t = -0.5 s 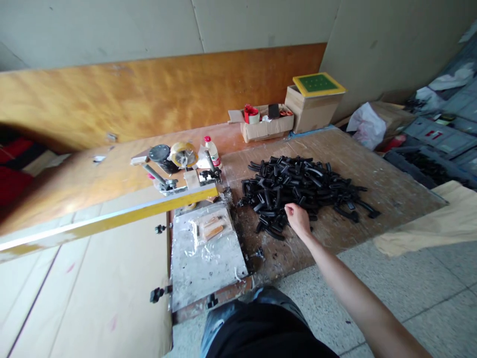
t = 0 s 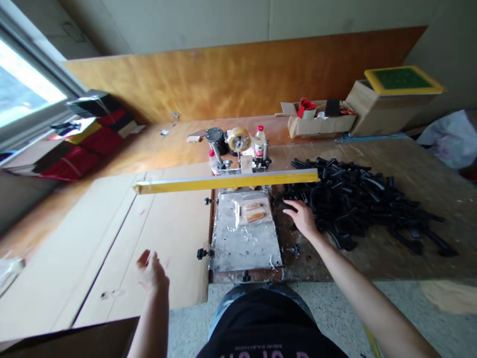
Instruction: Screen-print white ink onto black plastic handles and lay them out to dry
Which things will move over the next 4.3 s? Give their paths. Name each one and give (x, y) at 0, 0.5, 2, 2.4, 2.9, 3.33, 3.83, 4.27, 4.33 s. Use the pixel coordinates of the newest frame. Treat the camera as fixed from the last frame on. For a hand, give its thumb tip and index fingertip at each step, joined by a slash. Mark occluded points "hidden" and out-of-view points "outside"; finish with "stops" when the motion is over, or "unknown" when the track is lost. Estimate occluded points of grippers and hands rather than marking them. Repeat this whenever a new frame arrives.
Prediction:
hinged screen-printing frame with yellow edge: (231, 182) (231, 182) (240, 228) (234, 227) (225, 183) (225, 183) (225, 183) (234, 214) (235, 225)
small wooden squeegee: (247, 165) (247, 165) (234, 212) (235, 177) (231, 169) stops
black plastic handle: (289, 205) (242, 210) hidden hidden (239, 207) (184, 245) (163, 244) stops
black plastic handle: hidden hidden hidden hidden hidden (309, 190) (251, 210) hidden hidden
right hand: (287, 208)/(286, 201) (246, 216)/(243, 206) (248, 213)/(244, 216) (255, 176)/(253, 165) (246, 219)/(246, 217) (304, 189)/(314, 188) (260, 211)/(254, 208) unknown

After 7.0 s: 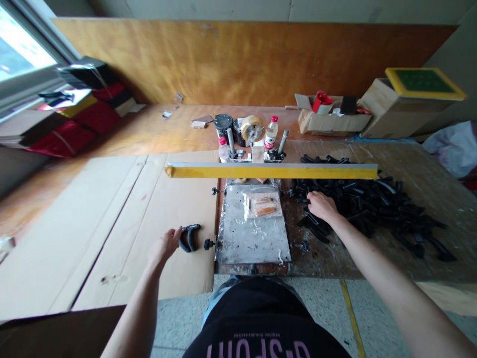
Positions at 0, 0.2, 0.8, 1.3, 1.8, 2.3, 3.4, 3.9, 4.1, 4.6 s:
hinged screen-printing frame with yellow edge: (268, 172) (268, 172) (262, 219) (258, 222) (259, 223) (276, 183) (269, 172) (266, 202) (261, 220) (283, 180)
small wooden squeegee: (258, 154) (258, 154) (258, 154) (248, 199) (250, 207) (256, 162) stops
black plastic handle: (305, 201) (278, 200) hidden hidden hidden (257, 203) (178, 249) (168, 248) stops
black plastic handle: hidden hidden hidden hidden hidden hidden (289, 199) (275, 202) (269, 202) (255, 205)
right hand: (309, 204)/(305, 201) (284, 201)/(279, 191) (290, 185)/(287, 184) (261, 200)/(258, 201) (259, 208)/(255, 207) (286, 177)/(285, 175) (287, 208)/(285, 204) unknown

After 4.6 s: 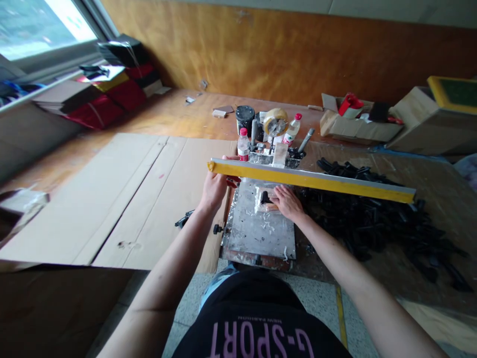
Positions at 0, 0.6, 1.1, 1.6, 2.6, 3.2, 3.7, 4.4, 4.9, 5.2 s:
hinged screen-printing frame with yellow edge: (302, 179) (267, 215) (267, 216) (271, 217) (299, 165) (299, 165) (299, 165) (272, 218) (267, 216) (267, 216)
small wooden squeegee: (280, 154) (277, 169) (270, 193) (278, 165) (280, 148) (280, 148) (280, 148) (280, 148) (272, 198) (270, 194)
black plastic handle: (269, 199) hidden hidden hidden (180, 236) (180, 233) stops
black plastic handle: hidden hidden hidden hidden (305, 196) (299, 198) (272, 199) hidden hidden hidden
left hand: (229, 158)/(240, 161) (237, 210)/(234, 201) (237, 210)/(236, 205) (232, 199)/(236, 196) (176, 234)/(185, 243) unknown
right hand: (272, 199)/(272, 190) (277, 175)/(277, 165) (274, 199)/(273, 201) (284, 166)/(285, 152) (305, 205)/(299, 202) (303, 192)/(305, 192) (279, 197)/(284, 198) (306, 180)/(307, 172) (276, 198)/(273, 200) (276, 198)/(270, 199)

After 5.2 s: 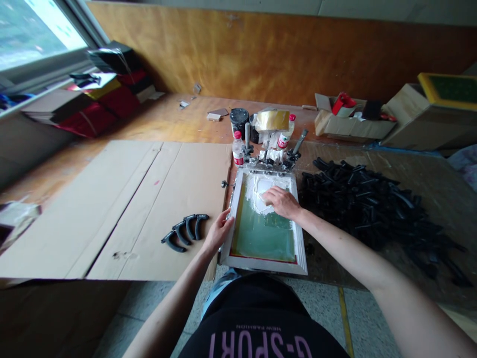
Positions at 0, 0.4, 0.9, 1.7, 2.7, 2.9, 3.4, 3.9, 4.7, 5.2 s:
hinged screen-printing frame with yellow edge: (265, 220) (267, 222) (291, 177) (286, 173) (265, 220) (264, 220) (265, 220) (267, 222) (289, 162) (289, 162)
small wooden squeegee: (266, 198) (271, 174) (275, 154) (275, 154) (273, 171) (270, 180) (266, 197) (272, 169) (272, 149) (272, 149)
black plastic handle: (189, 227) (189, 227) (189, 227) (189, 227) (189, 227) (189, 227) (189, 227) (189, 227) (189, 227) (179, 223)
black plastic handle: hidden hidden (268, 202) hidden (164, 248) stops
black plastic handle: hidden hidden hidden (316, 221) hidden hidden hidden hidden (230, 227) (155, 265)
left hand: (234, 217)/(232, 210) (231, 212)/(231, 205) (227, 175)/(239, 176) unknown
right hand: (272, 201)/(267, 203) (269, 181)/(267, 166) (276, 206)/(275, 198) (314, 226)/(311, 221) (282, 178)/(283, 163) (272, 184)/(270, 180) (271, 201)/(269, 203) (278, 171)/(276, 156) (244, 227)/(240, 224) (181, 240)/(185, 233)

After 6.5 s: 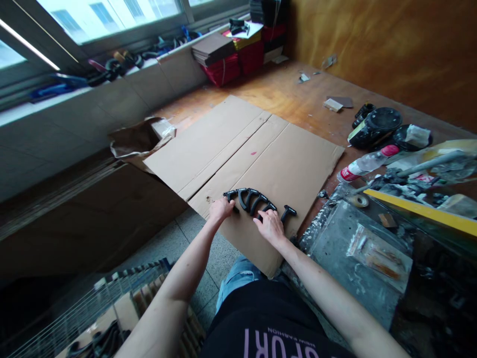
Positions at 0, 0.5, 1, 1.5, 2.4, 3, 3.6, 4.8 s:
black plastic handle: (269, 207) (267, 207) (267, 207) (265, 205) (266, 202) (269, 198) (284, 135) (294, 131)
black plastic handle: (259, 202) (258, 202) (258, 202) (257, 200) (260, 196) (263, 191) (279, 131) (288, 127)
black plastic handle: (250, 199) (249, 199) (250, 199) (250, 196) (254, 191) (256, 186) (273, 127) (283, 124)
black plastic handle: (241, 198) (241, 194) (241, 194) (242, 195) (248, 185) (249, 182) (266, 125) (276, 123)
black plastic handle: (231, 197) (231, 194) (231, 195) (234, 192) (242, 181) (240, 180) (259, 125) (270, 122)
left hand: (233, 202)/(231, 206) (245, 204)/(242, 200) (245, 204)/(242, 199) (236, 201)/(233, 196) (248, 192)/(244, 185) (262, 205)/(257, 192) (279, 141)/(274, 135) (282, 152)/(277, 141)
right hand: (256, 219)/(258, 214) (258, 221)/(257, 212) (258, 222)/(257, 211) (255, 221)/(254, 210) (256, 218)/(255, 207) (263, 212)/(265, 198) (252, 209)/(252, 192) (250, 207)/(253, 197)

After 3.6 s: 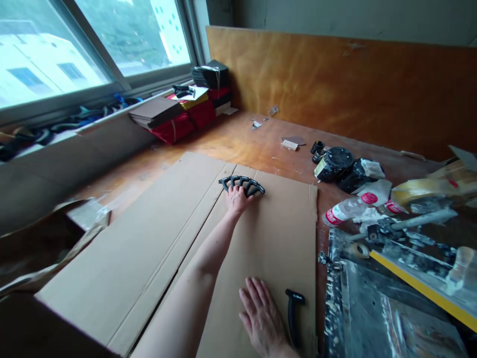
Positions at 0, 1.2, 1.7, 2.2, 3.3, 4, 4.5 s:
hinged screen-printing frame with yellow edge: (429, 283) (429, 283) (429, 283) (429, 283) (429, 283) outside outside
small wooden squeegee: (464, 266) (464, 266) (464, 266) (464, 266) (464, 266) (464, 266) (441, 342)
black plastic handle: (256, 189) (264, 180) stops
black plastic handle: (250, 186) (257, 177) stops
black plastic handle: (241, 183) (251, 175) stops
black plastic handle: (233, 182) (244, 175) stops
black plastic handle: (225, 184) (237, 175) stops
black plastic handle: hidden hidden hidden outside (440, 351) hidden hidden
left hand: (253, 197)/(246, 191) (260, 210)/(250, 197) unknown
right hand: (244, 315)/(239, 288) (242, 319)/(241, 295) outside outside outside/(439, 340) outside outside/(458, 357)

